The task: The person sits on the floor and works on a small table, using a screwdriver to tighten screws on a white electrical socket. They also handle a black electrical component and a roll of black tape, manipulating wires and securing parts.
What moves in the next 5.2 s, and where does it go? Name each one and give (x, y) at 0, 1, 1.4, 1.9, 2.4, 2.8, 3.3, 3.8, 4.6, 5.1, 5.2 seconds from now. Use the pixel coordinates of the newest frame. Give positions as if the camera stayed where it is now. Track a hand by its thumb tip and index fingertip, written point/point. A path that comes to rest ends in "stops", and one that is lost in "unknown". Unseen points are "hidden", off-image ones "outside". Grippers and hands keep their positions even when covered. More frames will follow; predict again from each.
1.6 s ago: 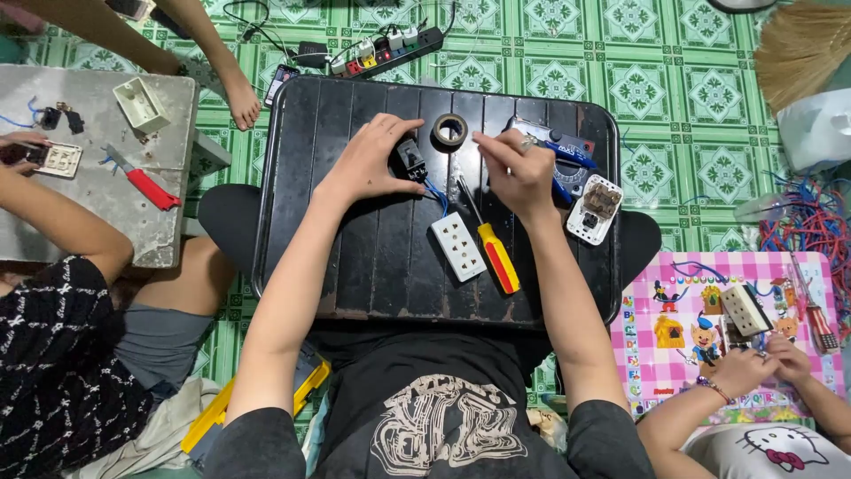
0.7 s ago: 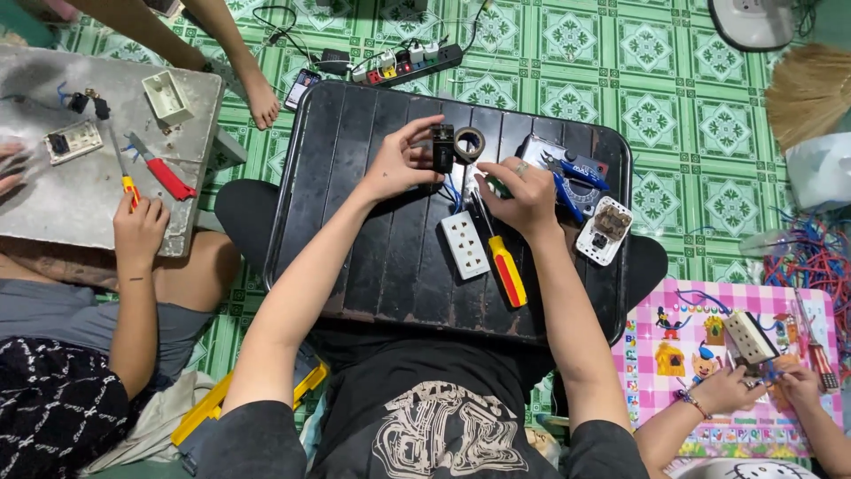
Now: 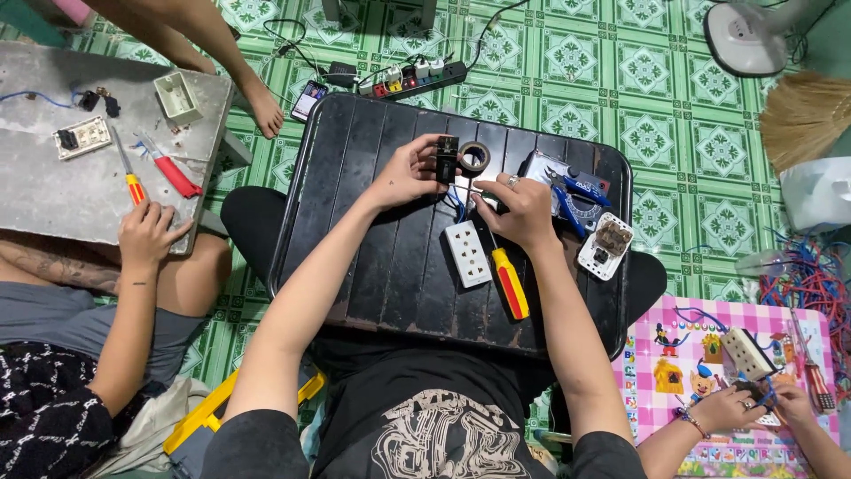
small green screwdriver: (487, 196) (500, 185) (493, 185) (488, 182) (489, 180) (487, 179) (477, 181) (479, 183) (472, 183) stops
right hand: (477, 194)/(478, 192) (486, 181)/(485, 176) (477, 180)/(478, 175) (473, 181)/(482, 162) (475, 180)/(481, 162) (475, 180)/(475, 161) (469, 186)/(466, 163) stops

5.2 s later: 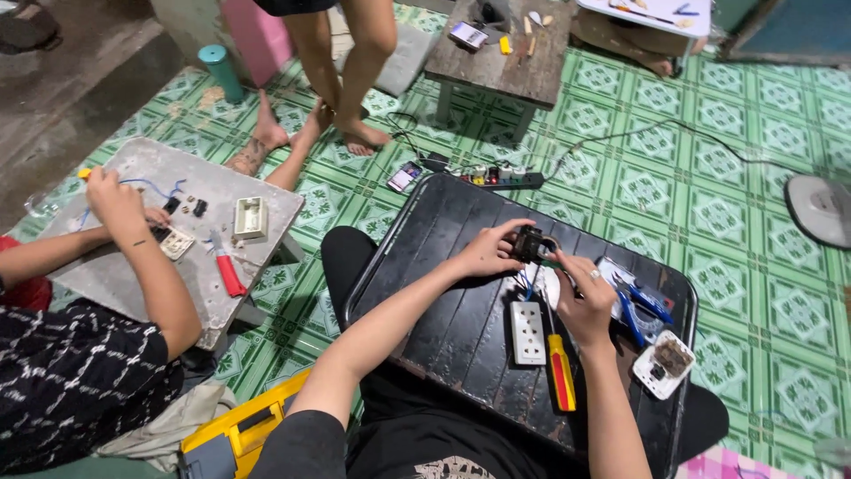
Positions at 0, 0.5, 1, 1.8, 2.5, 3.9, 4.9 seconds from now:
right hand: (556, 266)/(555, 250) (557, 264)/(561, 252) (546, 264)/(561, 246) (568, 274)/(585, 263) (571, 270)/(585, 260) (563, 263)/(572, 257) (567, 266)/(570, 256)

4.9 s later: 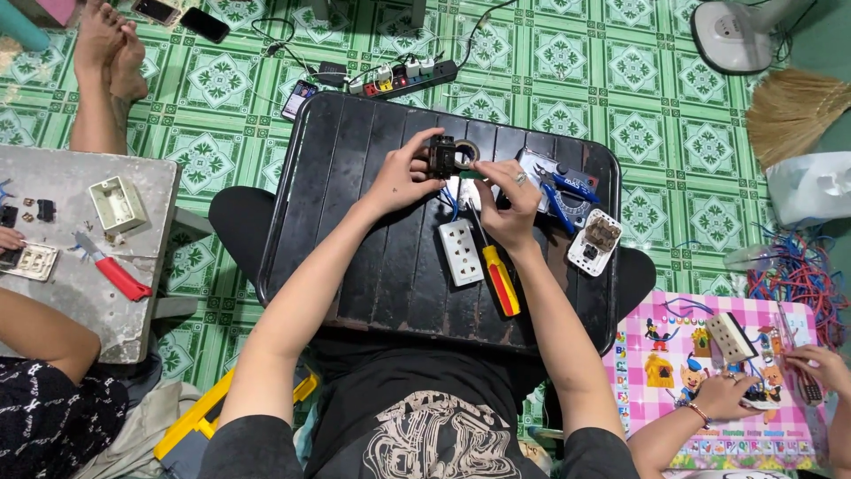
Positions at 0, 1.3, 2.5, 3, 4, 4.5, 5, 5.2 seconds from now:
right hand: (474, 175)/(473, 165) (469, 177)/(476, 169) (466, 177)/(472, 160) (466, 178)/(474, 157) (469, 177)/(465, 168) (461, 181)/(463, 166) stops

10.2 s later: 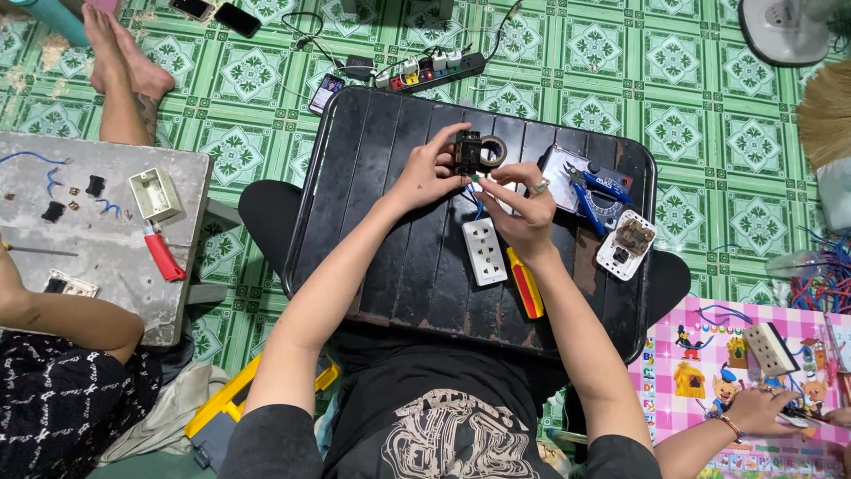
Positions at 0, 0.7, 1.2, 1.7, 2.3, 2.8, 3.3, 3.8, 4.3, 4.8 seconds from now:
black electrical component: (468, 153) (467, 153) (468, 152) (468, 152) (463, 146) (457, 141) (456, 140) (455, 141) (463, 149) (466, 153)
small green screwdriver: (483, 180) (490, 179) (485, 181) (492, 177) (488, 201) (491, 200) (497, 195) stops
left hand: (466, 181)/(470, 128) (467, 182)/(471, 127) (467, 181)/(470, 127) (468, 182)/(471, 127) (469, 175)/(462, 119) (466, 170)/(456, 115) (466, 170)/(455, 112) (465, 169)/(455, 112) (468, 178)/(464, 119) (470, 185)/(466, 125)
right hand: (478, 188)/(482, 179) (487, 180)/(496, 166) (483, 182)/(485, 173) (505, 180)/(493, 166) (472, 198)/(472, 187) (471, 204)/(466, 188) (478, 206)/(474, 179) (478, 201)/(470, 173) (482, 182)/(476, 173) (480, 183)/(474, 176)

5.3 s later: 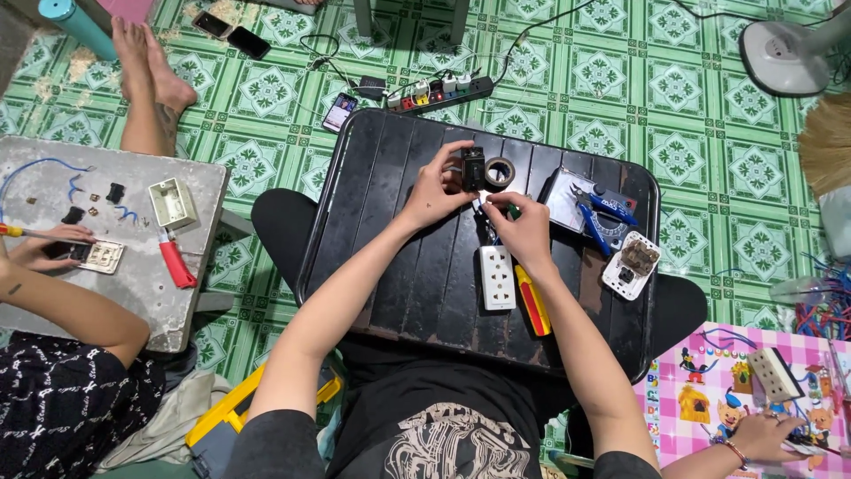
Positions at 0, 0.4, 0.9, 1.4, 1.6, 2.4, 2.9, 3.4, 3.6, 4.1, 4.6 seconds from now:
black electrical component: (473, 169) (473, 167) (472, 167) (470, 167) (470, 168) (470, 169) (463, 161) (459, 177) (458, 182) (464, 181) hidden
small green screwdriver: (512, 210) (511, 211) (512, 210) (511, 212) (511, 212) (511, 211) (512, 210) (511, 211) (510, 209) (538, 200) (576, 194)
left hand: (477, 196)/(473, 142) (477, 193)/(473, 140) (478, 196)/(473, 140) (478, 196)/(473, 139) (479, 197)/(474, 139) (476, 198)/(476, 141) (466, 184)/(460, 135) (461, 204)/(462, 158) (459, 207)/(471, 162) (470, 203)/(473, 191) (484, 203)/(480, 198)
right hand: (483, 205)/(485, 197) (484, 205)/(484, 199) (487, 204)/(485, 199) (486, 204)/(485, 199) (488, 204)/(485, 199) (485, 205)/(485, 200) (488, 207)/(488, 197) (495, 210)/(492, 195) (493, 208)/(492, 194) (532, 186)/(520, 174) (584, 189)/(591, 165)

